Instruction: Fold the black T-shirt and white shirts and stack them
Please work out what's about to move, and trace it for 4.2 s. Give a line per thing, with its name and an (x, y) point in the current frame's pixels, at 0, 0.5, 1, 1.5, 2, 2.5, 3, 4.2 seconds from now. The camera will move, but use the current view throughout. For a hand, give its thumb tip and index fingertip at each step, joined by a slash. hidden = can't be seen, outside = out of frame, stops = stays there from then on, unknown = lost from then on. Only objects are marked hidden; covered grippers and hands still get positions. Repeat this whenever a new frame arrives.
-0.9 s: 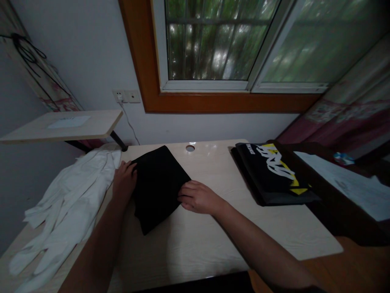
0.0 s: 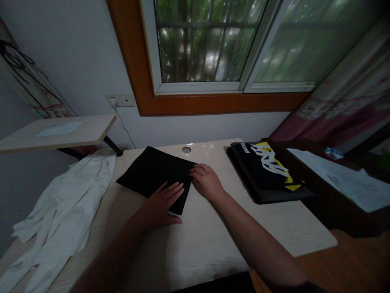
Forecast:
black T-shirt: (158, 176) (159, 176) (159, 176) (164, 175) (167, 173) (167, 173) (167, 173) (161, 169)
left hand: (181, 224)/(185, 190) (183, 222)/(192, 206) (182, 220)/(193, 209) (176, 209)/(185, 196) (161, 194)/(173, 188) (178, 210)/(183, 196) (167, 197)/(182, 191) (153, 188)/(159, 180)
right hand: (193, 177)/(188, 176) (200, 172)/(196, 169) (197, 174)/(193, 166) (203, 172)/(198, 165) (204, 173)/(200, 164) (204, 173)/(200, 164) (203, 173)/(200, 164) (200, 176)/(194, 166)

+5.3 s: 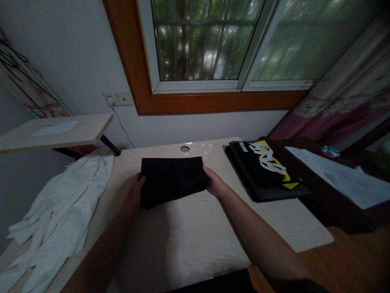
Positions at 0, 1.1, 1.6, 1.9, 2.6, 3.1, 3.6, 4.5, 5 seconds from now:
black T-shirt: (173, 179) (181, 190) (180, 189) (181, 191) (178, 185) (175, 182) (173, 180) (169, 182) (171, 189)
left hand: (143, 177)/(143, 173) (161, 190)/(149, 169) (158, 185)/(149, 170) (160, 192)/(155, 173) (154, 188)/(157, 182) (153, 186)/(152, 175) (154, 186)/(152, 173) (147, 195)/(146, 187) (147, 182)/(150, 182)
right hand: (202, 166)/(193, 168) (197, 169)/(195, 157) (196, 171)/(200, 156) (198, 170)/(200, 156) (198, 170)/(199, 155) (195, 172)/(198, 157) (193, 179)/(193, 158) (190, 187)/(191, 185) (189, 178)/(188, 181)

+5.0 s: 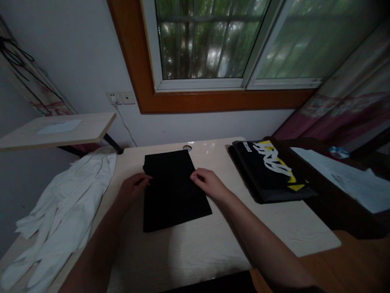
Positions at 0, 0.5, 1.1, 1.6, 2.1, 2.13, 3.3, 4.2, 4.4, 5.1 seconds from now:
black T-shirt: (173, 189) (170, 190) (171, 204) (175, 205) (169, 202) (169, 202) (167, 198) stops
left hand: (149, 181)/(152, 181) (153, 184)/(154, 173) (159, 185)/(159, 172) (156, 183)/(156, 172) (150, 179)/(151, 170) (150, 179)/(151, 170) (141, 175)/(138, 166) (142, 176)/(140, 166) stops
right hand: (191, 178)/(190, 180) (176, 209)/(170, 191) (180, 227)/(171, 204) (193, 180)/(188, 175) (197, 204)/(193, 189) (196, 205)/(192, 189) (196, 197)/(196, 188) (199, 198)/(196, 185) (194, 185)/(191, 175) (191, 170)/(187, 163)

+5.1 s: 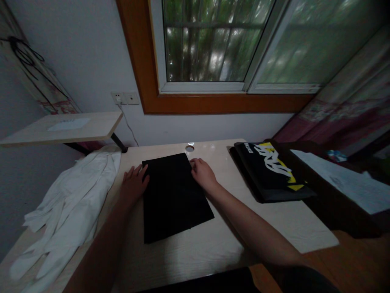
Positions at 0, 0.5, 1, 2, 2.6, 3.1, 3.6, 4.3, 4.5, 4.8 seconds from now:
left hand: (147, 176)/(146, 166) (150, 178)/(152, 168) (150, 178)/(151, 167) (147, 177)/(150, 167) (183, 205)/(190, 191) (138, 179)/(140, 169) (139, 177)/(144, 168) (149, 178)/(152, 167) (147, 179)/(155, 174) (143, 180)/(155, 174)
right hand: (195, 169)/(191, 162) (162, 176)/(163, 164) (185, 166)/(185, 156) (209, 224)/(196, 200) unknown

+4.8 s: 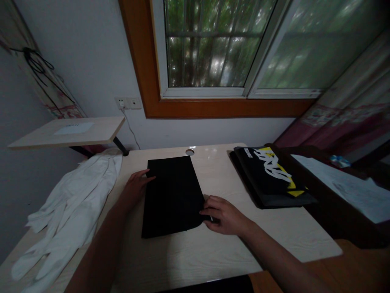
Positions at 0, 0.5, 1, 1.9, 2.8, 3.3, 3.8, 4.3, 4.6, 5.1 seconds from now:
black T-shirt: (174, 196) (174, 196) (174, 195) (177, 190) (179, 185) (180, 189) (176, 186) (177, 191) stops
left hand: (143, 184)/(154, 177) (145, 183)/(155, 177) (148, 183)/(155, 178) (150, 187)/(159, 180) (165, 205)/(173, 200) (160, 195)/(158, 195) (154, 177)/(155, 177) (157, 182)/(159, 181) (156, 182)/(156, 179) (157, 183)/(158, 174)
right hand: (207, 221)/(199, 215) (206, 217)/(199, 213) (207, 218)/(200, 214) (208, 210)/(201, 207) (210, 204)/(203, 200) (210, 189)/(210, 186) (197, 172)/(198, 168) (196, 182)/(198, 167) (203, 189)/(198, 168) (198, 182)/(196, 173)

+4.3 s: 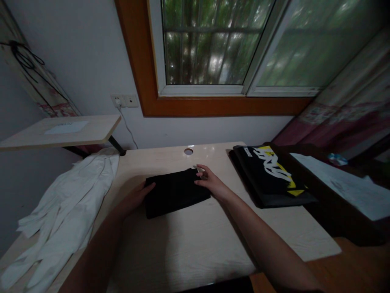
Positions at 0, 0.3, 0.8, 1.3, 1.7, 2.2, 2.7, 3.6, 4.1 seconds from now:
right hand: (195, 183)/(197, 167) (203, 189)/(198, 168) (197, 182)/(195, 173) (201, 185)/(197, 174) (197, 179)/(195, 176) (197, 177)/(198, 179) stops

